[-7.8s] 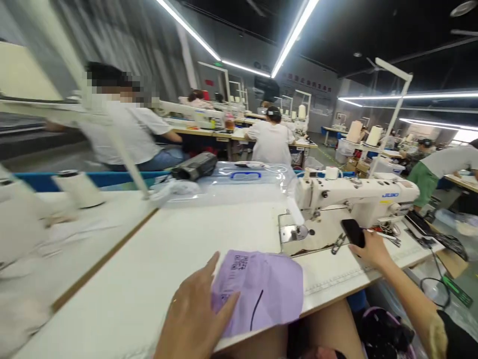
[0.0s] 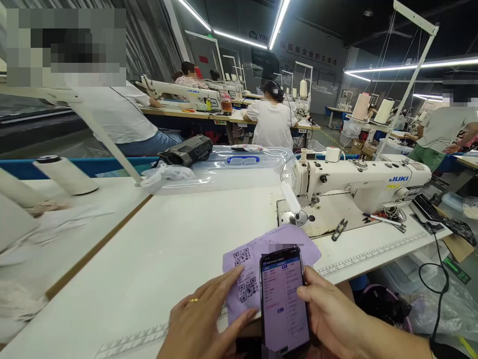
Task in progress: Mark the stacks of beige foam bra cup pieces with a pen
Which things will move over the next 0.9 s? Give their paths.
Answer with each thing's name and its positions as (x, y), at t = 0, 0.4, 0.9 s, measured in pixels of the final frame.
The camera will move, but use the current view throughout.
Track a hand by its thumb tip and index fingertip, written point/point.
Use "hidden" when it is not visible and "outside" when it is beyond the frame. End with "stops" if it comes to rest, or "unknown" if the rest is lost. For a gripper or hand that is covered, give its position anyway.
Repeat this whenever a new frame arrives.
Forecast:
black smartphone: (284, 302) (290, 297) (292, 292)
right hand: (296, 295)/(286, 279) (301, 284)/(293, 277) (290, 349)/(289, 275)

